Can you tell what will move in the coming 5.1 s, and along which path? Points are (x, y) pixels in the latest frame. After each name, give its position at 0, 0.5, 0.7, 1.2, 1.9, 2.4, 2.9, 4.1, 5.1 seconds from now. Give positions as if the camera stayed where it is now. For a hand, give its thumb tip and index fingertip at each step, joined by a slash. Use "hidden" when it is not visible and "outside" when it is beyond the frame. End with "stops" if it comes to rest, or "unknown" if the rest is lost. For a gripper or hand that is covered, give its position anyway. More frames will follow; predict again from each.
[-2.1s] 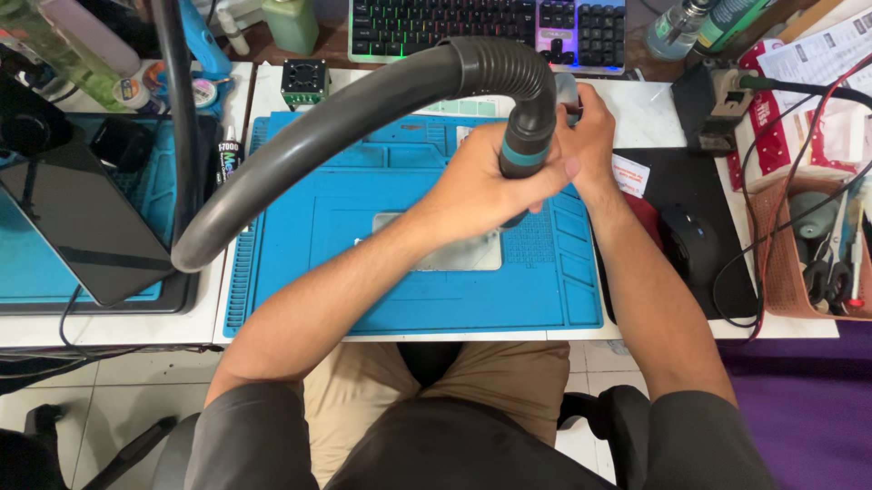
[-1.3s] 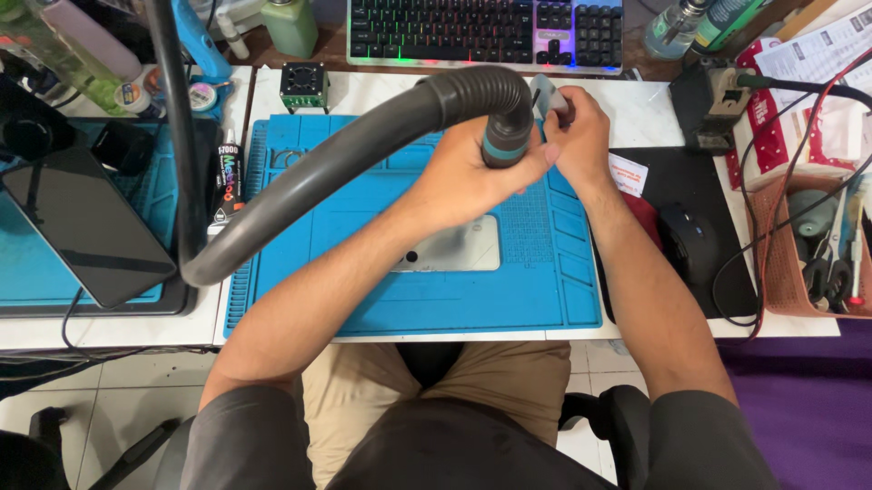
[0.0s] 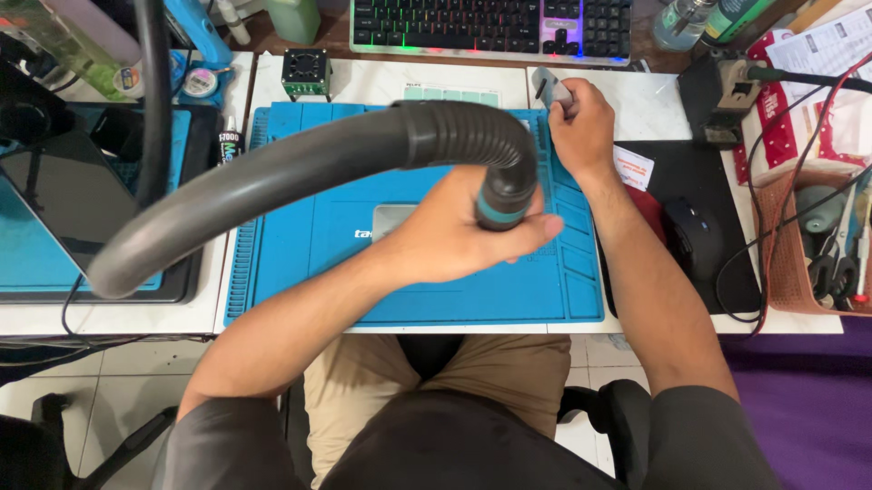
black hot air gun with teal ring and hose: (501, 211) (357, 200) (326, 181) (329, 122) (499, 127) (529, 164) (470, 208) (411, 121) (518, 200)
left hand: (553, 232)/(518, 239) (419, 205)/(396, 218) (391, 183)/(368, 200) (390, 125)/(371, 141) (549, 140)/(526, 152) (578, 186)/(552, 199) (520, 235)/(489, 240) (468, 131)/(443, 144) (566, 227)/(530, 237)

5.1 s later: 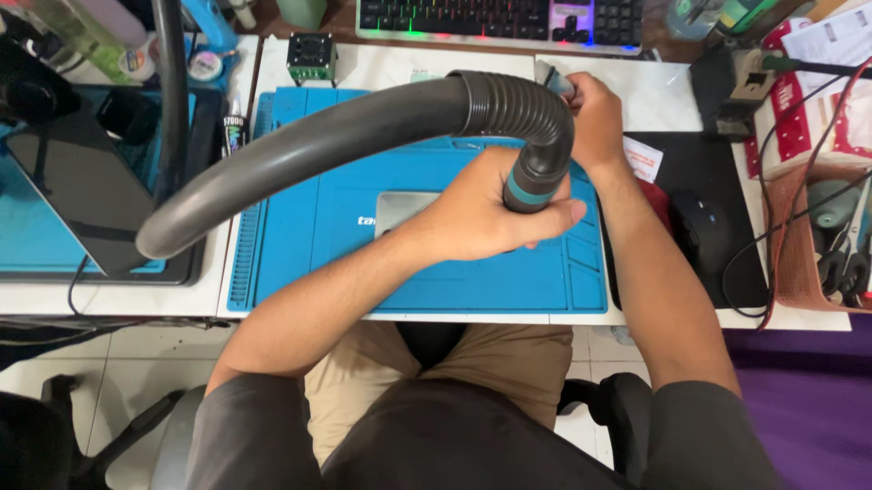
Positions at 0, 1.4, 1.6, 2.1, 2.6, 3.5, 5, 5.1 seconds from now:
black hot air gun with teal ring and hose: (527, 192) (330, 103) (368, 103) (496, 122) (535, 176) (329, 191) (403, 109) (432, 108)
left hand: (576, 220)/(539, 229) (390, 112)/(367, 127) (427, 115)/(401, 126) (552, 137)/(524, 144) (591, 201)/(555, 213) (396, 197)/(371, 208) (462, 117)/(435, 130) (490, 117)/(465, 129)

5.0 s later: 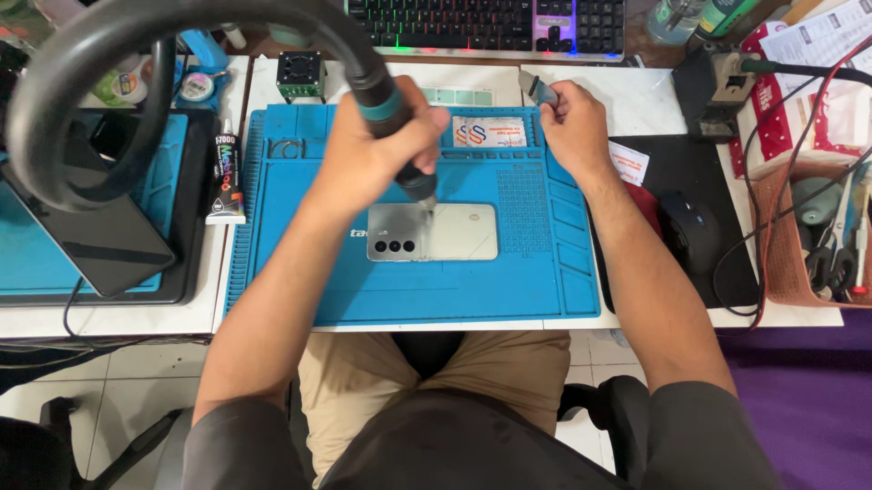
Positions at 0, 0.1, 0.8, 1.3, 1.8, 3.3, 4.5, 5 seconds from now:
black hot air gun with teal ring and hose: (386, 114) (414, 112) (226, 176) (243, 140) (434, 108) (335, 208) (416, 114) (503, 116)
left hand: (443, 120)/(418, 133) (471, 119)/(447, 132) (289, 173)/(280, 185) (302, 130)/(286, 149) (491, 109)/(469, 126) (396, 205)/(371, 224) (466, 120)/(447, 133) (548, 128)/(533, 141)

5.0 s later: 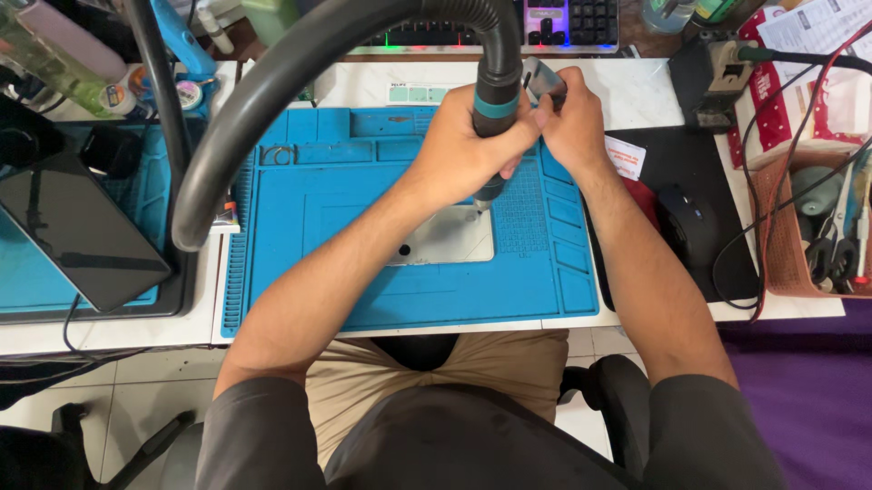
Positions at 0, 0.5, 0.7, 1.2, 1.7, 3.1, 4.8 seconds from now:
black hot air gun with teal ring and hose: (495, 110) (504, 163) (499, 185) (407, 205) (325, 202) (298, 181) hidden
left hand: (541, 121)/(525, 134) (554, 177)/(524, 194) (550, 199)/(518, 217) (462, 213)/(434, 223) (387, 204)/(365, 220) (360, 175)/(336, 194) unknown

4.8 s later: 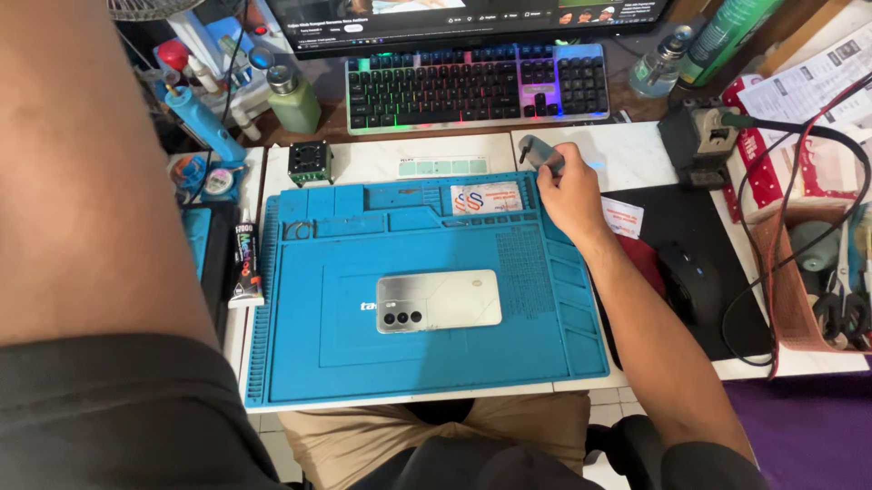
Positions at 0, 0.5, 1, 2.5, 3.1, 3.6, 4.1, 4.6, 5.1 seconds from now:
silver smartphone: (439, 301) (439, 301) (439, 301) (436, 264) (436, 263) (437, 264) (437, 267) stops
thin translucent plastic pry card: (541, 152) (536, 156) (546, 154) hidden hidden hidden hidden (524, 180) (513, 198)
right hand: (543, 166)/(553, 154) (542, 167)/(551, 155) (546, 166)/(558, 157) (702, 35)/(701, 32) (703, 26)/(703, 26) (702, 24)/(701, 28) (734, 13)/(732, 8) (526, 196)/(529, 191) (509, 213)/(504, 199)

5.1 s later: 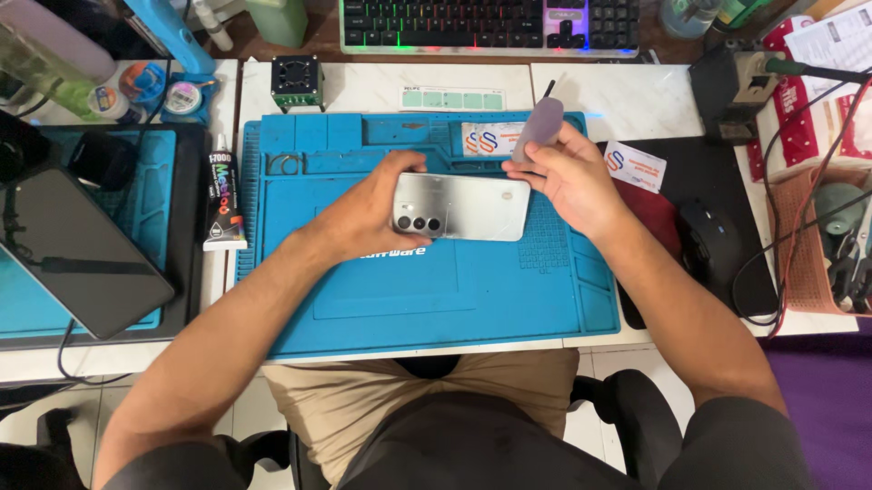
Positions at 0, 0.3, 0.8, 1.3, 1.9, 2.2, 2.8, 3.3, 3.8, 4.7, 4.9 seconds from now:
silver smartphone: (461, 207) (459, 207) (440, 182) (420, 208) (399, 189) (382, 203) (439, 193) (444, 208) (444, 211) (468, 227) (474, 230)
thin translucent plastic pry card: (540, 131) (537, 133) (541, 134) (565, 116) (556, 127) (550, 129) (525, 152) (517, 174) (510, 182) (500, 180) (493, 177)
left hand: (422, 245)/(422, 157) (422, 247)/(417, 169) (400, 176)/(386, 121) (409, 167)/(410, 147) (360, 134)/(388, 141) (326, 137)/(388, 135) (405, 173)/(383, 149) (413, 202)/(406, 149) (415, 203)/(406, 152) (450, 262)/(423, 182) (453, 265)/(429, 186)
right hand: (535, 147)/(530, 132) (535, 149)/(528, 135) (544, 151)/(539, 148) (558, 141)/(555, 135) (554, 144)/(548, 138) (545, 148)/(540, 144) (519, 169)/(514, 163) (500, 193)/(507, 181) (494, 197)/(501, 190) (491, 195)/(502, 189) (487, 195)/(497, 191)

